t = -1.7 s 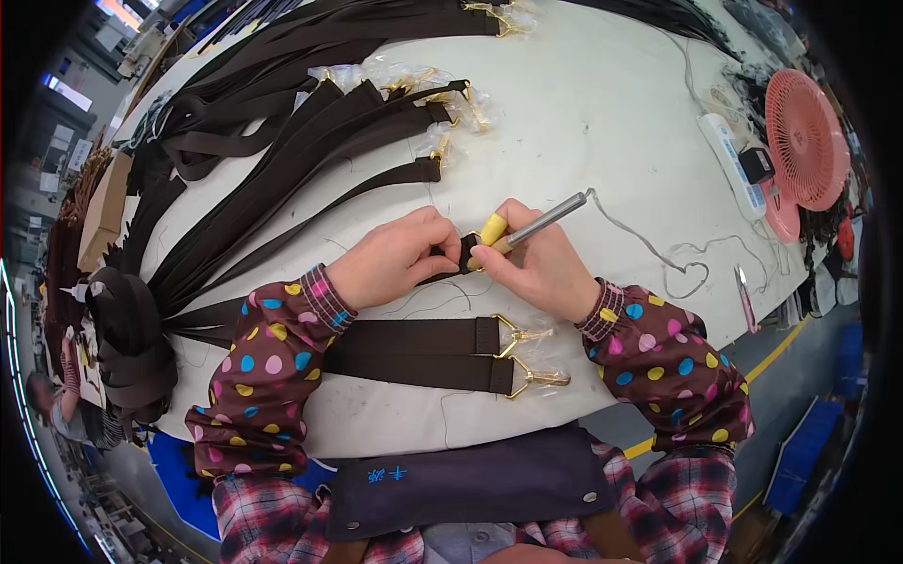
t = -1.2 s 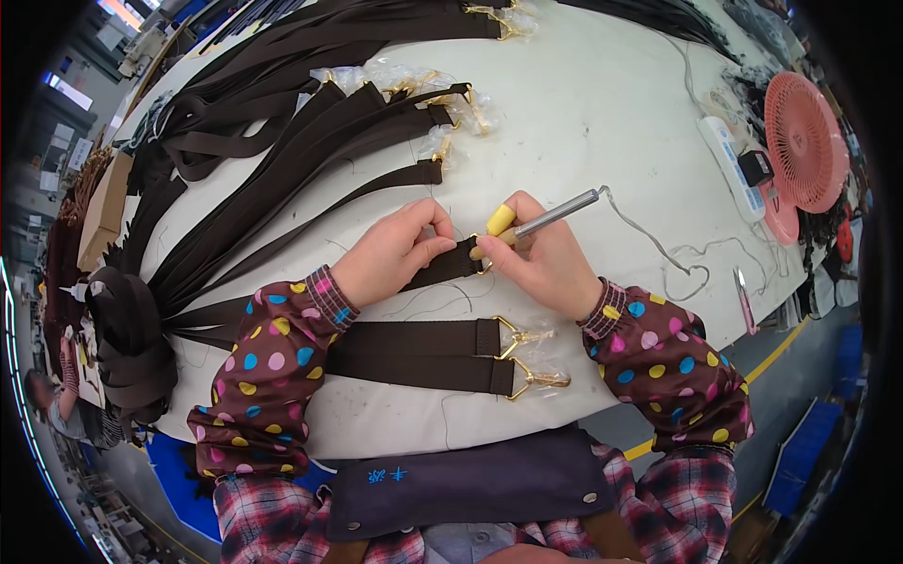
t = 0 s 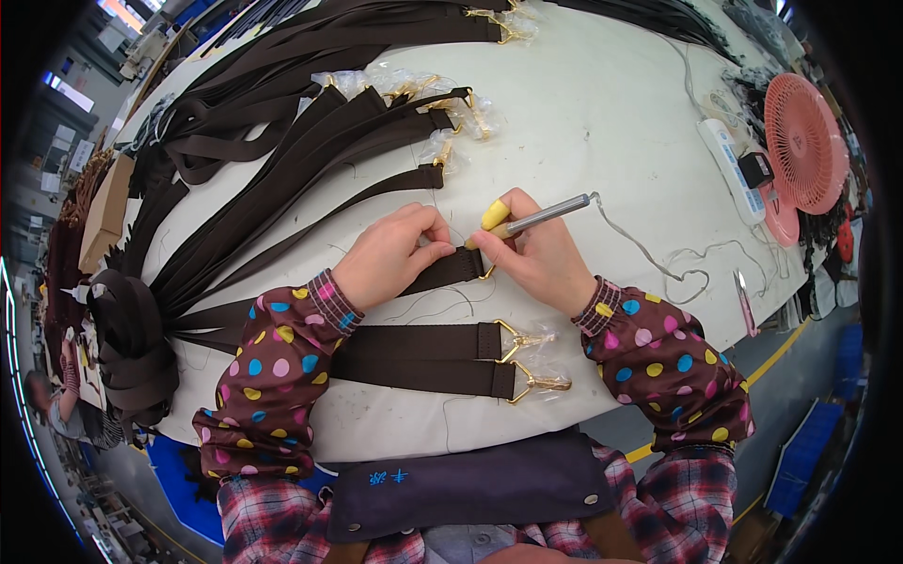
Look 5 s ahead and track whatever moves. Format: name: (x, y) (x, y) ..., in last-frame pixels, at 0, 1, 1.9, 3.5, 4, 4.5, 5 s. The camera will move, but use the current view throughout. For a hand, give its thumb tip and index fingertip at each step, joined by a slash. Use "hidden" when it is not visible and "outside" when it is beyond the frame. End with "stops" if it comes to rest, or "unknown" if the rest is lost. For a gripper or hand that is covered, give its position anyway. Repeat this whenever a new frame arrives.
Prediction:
corded heat pen with silver handle: (539, 217) (557, 212) (552, 235) (547, 234) (548, 231) (549, 228) (537, 228)
left hand: (445, 249)/(436, 241) (440, 261)/(422, 238) (458, 250)/(448, 251) (462, 261)/(462, 256) (464, 258)/(458, 251) (450, 234)/(447, 236) (452, 234)/(446, 236)
right hand: (477, 238)/(495, 229) (485, 229)/(503, 219) (486, 258)/(499, 244) (483, 256)/(502, 241) unknown

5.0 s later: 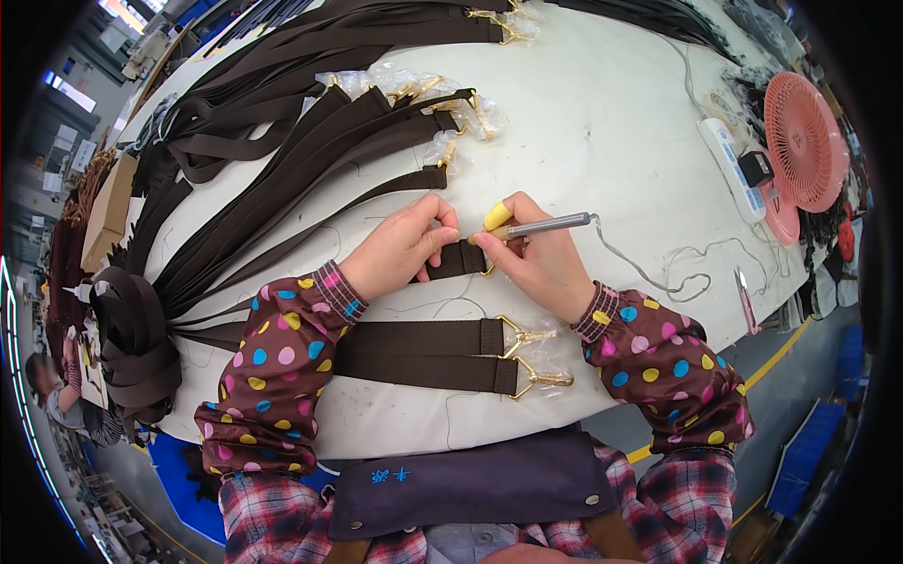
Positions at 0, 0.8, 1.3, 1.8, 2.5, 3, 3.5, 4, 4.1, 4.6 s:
corded heat pen with silver handle: (538, 227) (561, 218) (545, 222) (539, 223) (548, 254) (568, 328) (507, 206) (526, 261) (523, 263) (553, 267)
brown strap with gold clasp: (437, 265) (446, 269) (439, 267) (439, 268) (419, 266) (418, 336) (409, 325) stops
brown strap with gold clasp: (380, 189) (380, 189) (380, 189) (380, 189) (406, 184) (403, 184) (423, 253) (399, 281) (397, 279) (406, 295)
left hand: (453, 233)/(447, 235) (474, 236)/(457, 228) (461, 223)/(450, 230) (459, 222)/(450, 228) (412, 215)/(400, 202) (399, 212)/(387, 189) (421, 251)/(429, 237) (423, 199)/(443, 171) (426, 182)/(427, 161) (434, 178)/(423, 210)
right hand: (477, 240)/(497, 230) (497, 224)/(514, 221) (484, 234)/(504, 227) (482, 234)/(501, 227) (513, 250)/(517, 228) (529, 347)/(533, 311) (468, 233)/(466, 197) (496, 275)/(499, 251) (496, 276)/(501, 258) (511, 271)/(522, 257)

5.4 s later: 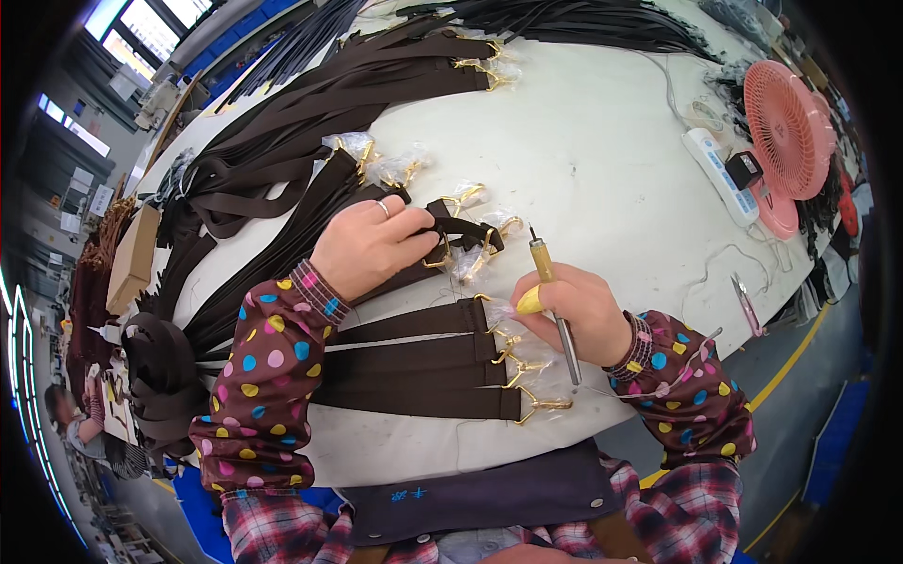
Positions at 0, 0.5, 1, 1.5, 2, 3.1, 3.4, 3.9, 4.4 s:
corded heat pen with silver handle: (556, 307) (542, 322) (540, 322) (534, 293) (535, 265) (542, 272) (534, 293) (530, 283) (530, 283)
brown strap with gold clasp: hidden hidden hidden hidden (425, 314) (398, 335) (398, 335) (398, 335) (419, 327)
brown strap with gold clasp: hidden hidden hidden (412, 226) (396, 235) (396, 235) (377, 272) (376, 291) (376, 291)
brown strap with gold clasp: hidden hidden hidden (414, 180) (401, 194) (401, 194) (386, 235) (390, 246) (390, 246)
left hand: (410, 245)/(431, 239) (378, 195)/(387, 197) (471, 244)/(471, 214) (405, 201)/(400, 179) (408, 338)/(408, 284) (350, 257)/(329, 227) (325, 298)/(308, 270) (394, 333)/(388, 301) (448, 368)/(449, 340)
right hand: (513, 319)/(528, 305) (513, 329)/(526, 318) (511, 329)/(520, 315) (504, 300)/(515, 285) (505, 276)/(516, 255) (512, 278)/(520, 263) (507, 300)/(514, 283) (504, 293)/(510, 274) (505, 291)/(509, 271)

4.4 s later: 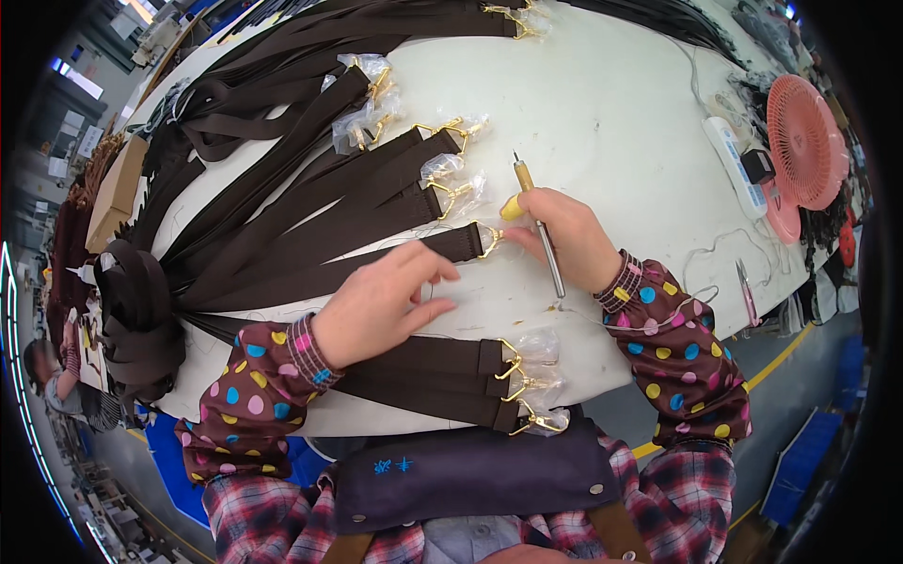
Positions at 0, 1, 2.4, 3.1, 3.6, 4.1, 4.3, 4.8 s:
brown strap with gold clasp: (435, 247) (431, 268) (446, 244) (445, 238) (448, 236) (439, 240) (438, 253) (439, 250)
left hand: (445, 310)/(450, 278) (426, 292)/(411, 283) unknown
right hand: (512, 233)/(520, 212) (523, 219)/(518, 203) (481, 238)/(500, 230) stops

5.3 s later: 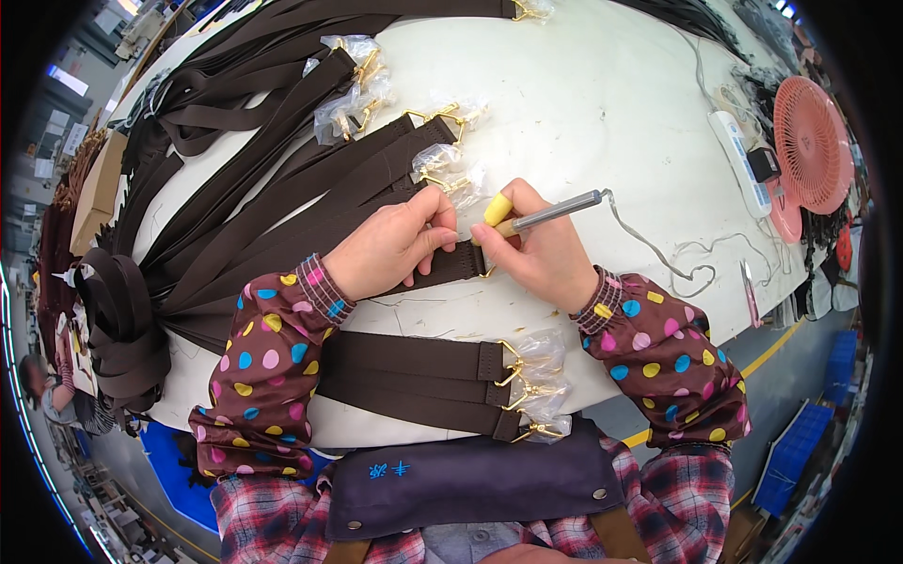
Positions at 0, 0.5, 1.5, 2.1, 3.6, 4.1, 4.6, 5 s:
corded heat pen with silver handle: (547, 214) (551, 211) (539, 213) (585, 221) (543, 227) (548, 217) (546, 218) (555, 215)
brown strap with gold clasp: (437, 268) (433, 271) (432, 271) (452, 250) (443, 266) stops
left hand: (448, 233)/(442, 231) (448, 244)/(439, 228) (446, 243)/(434, 230) (441, 270)/(428, 242) (449, 261)/(434, 257) (452, 259)/(455, 243) (457, 251)/(455, 240) (456, 238)/(445, 233)
right hand: (474, 233)/(497, 222) (474, 232)/(497, 222) (467, 236)/(494, 223) (493, 227)/(518, 214) (473, 251)/(497, 241) (479, 239)/(500, 233) stops

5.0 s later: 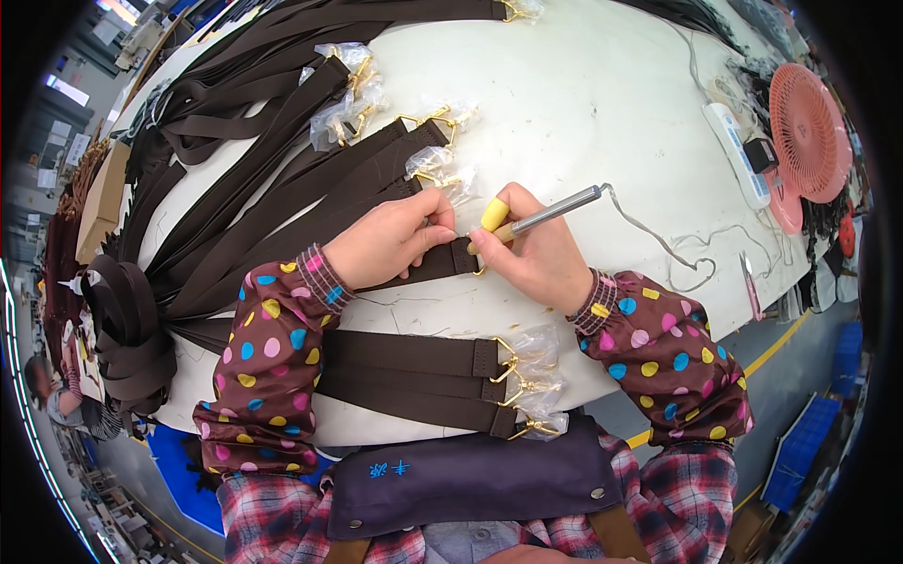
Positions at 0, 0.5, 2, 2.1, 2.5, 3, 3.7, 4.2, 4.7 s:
corded heat pen with silver handle: (547, 213) (535, 215) (536, 212) (537, 212) (557, 207) (543, 206) (541, 210) (530, 220) (522, 224)
brown strap with gold clasp: (435, 264) (432, 264) (433, 266) (433, 266) (446, 326) (399, 324) stops
brown strap with gold clasp: (348, 219) (348, 219) (348, 219) (348, 219) (348, 219) (399, 239) (417, 265) (417, 258) (417, 257)
brown strap with gold clasp: (380, 165) (380, 165) (380, 165) (380, 165) (380, 165) (388, 183) (394, 197) stops
left hand: (450, 238)/(440, 234) (447, 233)/(437, 232) (450, 236)/(440, 230) (449, 235)/(440, 229) (452, 315)/(446, 285) (410, 260)/(397, 218) (440, 278)/(436, 252) (428, 265)/(418, 254) unknown
right hand: (473, 237)/(491, 227) (466, 236)/(486, 223) (469, 229)/(489, 219) (469, 229)/(489, 219) (481, 220)/(502, 213) (462, 211)/(474, 198) (467, 229)/(487, 222) (454, 250)/(474, 241) (451, 253)/(473, 244)

